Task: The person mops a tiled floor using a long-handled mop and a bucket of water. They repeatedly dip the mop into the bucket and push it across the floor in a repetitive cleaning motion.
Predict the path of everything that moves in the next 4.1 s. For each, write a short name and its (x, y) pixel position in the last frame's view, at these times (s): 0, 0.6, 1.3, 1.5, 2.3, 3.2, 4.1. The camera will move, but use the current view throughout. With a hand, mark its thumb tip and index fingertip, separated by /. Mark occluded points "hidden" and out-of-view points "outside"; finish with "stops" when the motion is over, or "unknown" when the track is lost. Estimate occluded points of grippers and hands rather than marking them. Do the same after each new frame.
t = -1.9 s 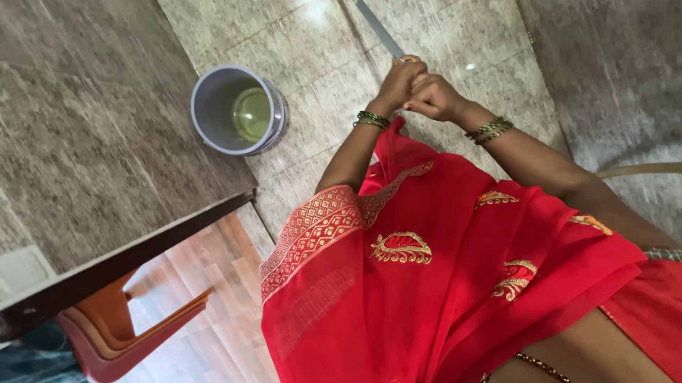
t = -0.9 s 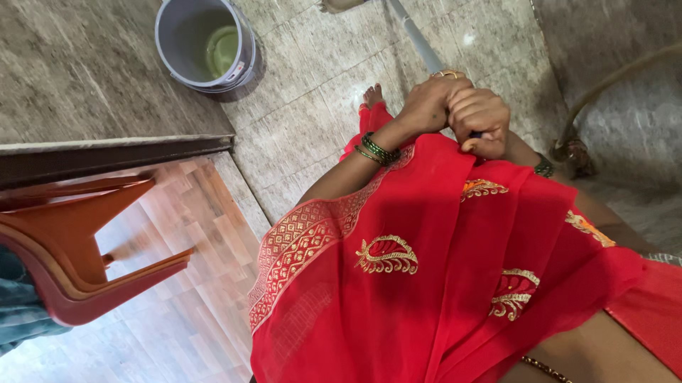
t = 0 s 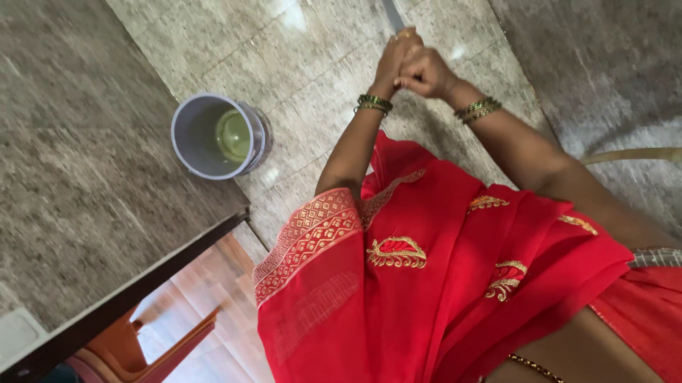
long grey-handled mop: (393, 15) (451, 91) (488, 160) (484, 115) (425, 16) (468, 173) (483, 12)
left hand: (418, 50)/(419, 47) (490, 138)/(486, 130) (514, 206)/(527, 191) (518, 153)/(524, 129) (451, 60)/(450, 47) (487, 212)/(486, 194) (470, 21)/(458, 19)
right hand: (398, 81)/(412, 86) (474, 161)/(484, 166) (533, 273)/(536, 251) (542, 213)/(539, 198) (443, 79)/(448, 80) (504, 292)/(494, 264) (473, 11)/(475, 32)

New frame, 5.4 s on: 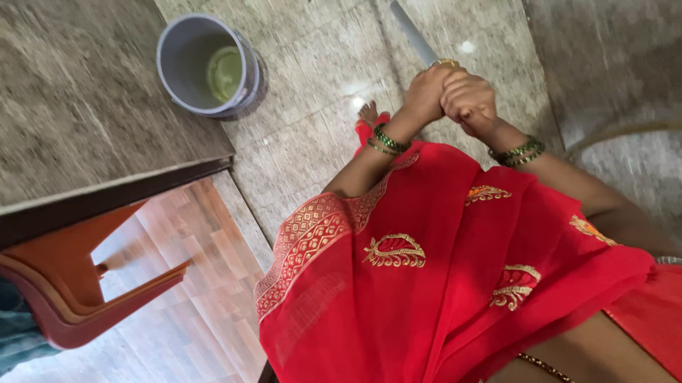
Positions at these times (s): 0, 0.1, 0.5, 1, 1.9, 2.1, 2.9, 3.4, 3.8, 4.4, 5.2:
long grey-handled mop: (413, 34) outside outside (376, 26) (329, 75) (303, 13) (327, 45) (352, 126) (320, 72) outside (330, 87)
left hand: (461, 92)/(464, 79) (444, 58)/(446, 45) outside (413, 83)/(417, 68) (401, 123)/(397, 99) (368, 61)/(360, 30) (368, 82)/(370, 74) (417, 160)/(413, 152) (386, 112)/(385, 97) (282, 2)/outside (392, 121)/(377, 102)
right hand: (463, 107)/(461, 117) (438, 64)/(441, 79) outside (400, 89)/(411, 102) (416, 179)/(399, 159) (343, 82)/(352, 82) (350, 122)/(369, 117) (415, 228)/(428, 208) (389, 161)/(390, 145) (274, 51)/(295, 50) (366, 143)/(386, 150)

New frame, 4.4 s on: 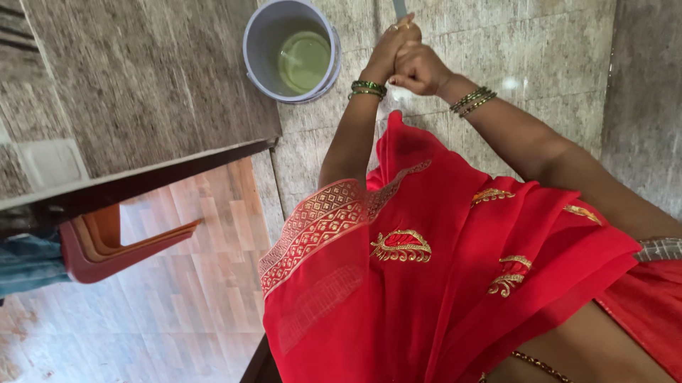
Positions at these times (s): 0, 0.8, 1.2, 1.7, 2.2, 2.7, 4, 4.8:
long grey-handled mop: (400, 9) (461, 158) (471, 197) (441, 59) (426, 47) (453, 172) (439, 44) (461, 206)
left hand: (408, 30)/(418, 24) (495, 196)/(489, 176) (507, 239)/(503, 225) (466, 103)/(468, 71) (446, 84)/(447, 74) (482, 212)/(483, 194) (454, 80)/(453, 63) (469, 246)/(477, 237)
right hand: (393, 83)/(411, 86) (486, 228)/(491, 230) (502, 315)/(511, 288) (449, 113)/(461, 121) (421, 102)/(440, 114) (455, 229)/(464, 238) (416, 98)/(437, 104) (440, 291)/(457, 284)

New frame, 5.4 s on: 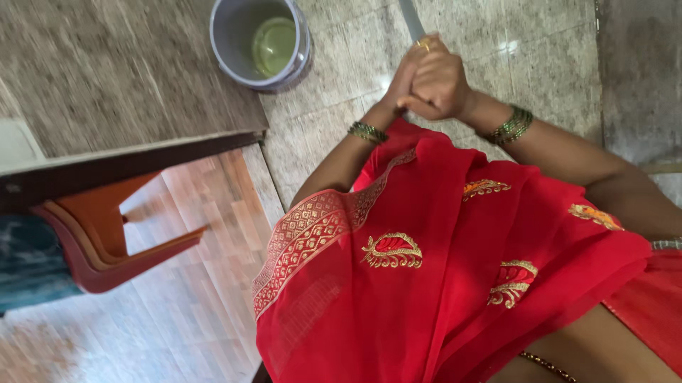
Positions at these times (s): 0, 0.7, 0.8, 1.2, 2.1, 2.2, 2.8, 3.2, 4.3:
long grey-handled mop: (411, 20) outside (443, 11) (467, 114) outside outside (452, 58) (410, 172) outside
left hand: (438, 62)/(448, 48) (452, 41)/(457, 33) (468, 67)/(471, 53) (497, 170)/(502, 146) outside outside (468, 121)/(474, 108) (419, 227)/(430, 211) (446, 57)/(448, 55)
right hand: (400, 101)/(428, 100) (427, 56)/(444, 71) (444, 71)/(457, 86) (470, 183)/(485, 199) outside outside (444, 114)/(451, 132) (377, 243)/(393, 249) (405, 64)/(421, 79)

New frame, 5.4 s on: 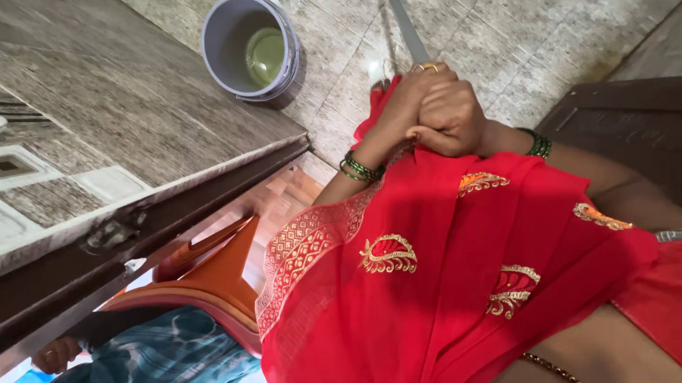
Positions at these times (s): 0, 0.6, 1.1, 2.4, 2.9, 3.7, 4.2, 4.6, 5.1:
long grey-handled mop: (409, 34) outside outside outside outside (413, 65) outside outside (446, 9)
left hand: (446, 98)/(448, 83) outside (417, 4)/(420, 5) (417, 48)/(426, 28) (430, 12)/(437, 4) (452, 139)/(463, 110) (441, 20)/outside outside (489, 66)/(488, 47)
right hand: (410, 126)/(439, 128) (351, 31)/(376, 27) (380, 32)/(400, 38) (379, 37)/(410, 52) (389, 28)/(413, 38) (416, 158)/(442, 168) (402, 27)/(433, 31) (404, 12)/(426, 18) (456, 78)/(476, 92)

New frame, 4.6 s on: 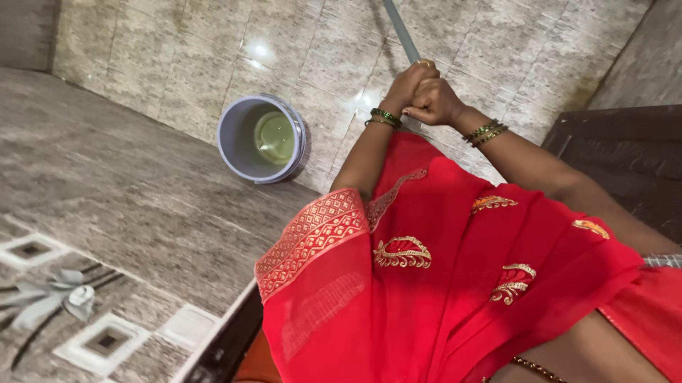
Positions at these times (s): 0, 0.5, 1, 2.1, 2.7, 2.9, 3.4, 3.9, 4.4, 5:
long grey-handled mop: (402, 32) (450, 121) (443, 138) (419, 70) (468, 135) (437, 89) (354, 13) (406, 35) (495, 85) (373, 5)
left hand: (432, 86)/(436, 73) (494, 152)/(490, 138) (501, 175)/(507, 162) (459, 102)/(453, 84) (524, 157)/(521, 139) (496, 109)/(493, 97) (382, 37)/(387, 25) (449, 55)/(448, 48) (563, 88)/(555, 79) (429, 25)/outside
right hand: (407, 112)/(426, 113) (472, 178)/(492, 184) (499, 225)/(517, 217) (442, 136)/(468, 131) (536, 208)/(560, 190) (502, 158)/(523, 144) (385, 79)/(404, 66) (448, 98)/(474, 82) (598, 140)/(616, 119) (431, 42)/(450, 27)

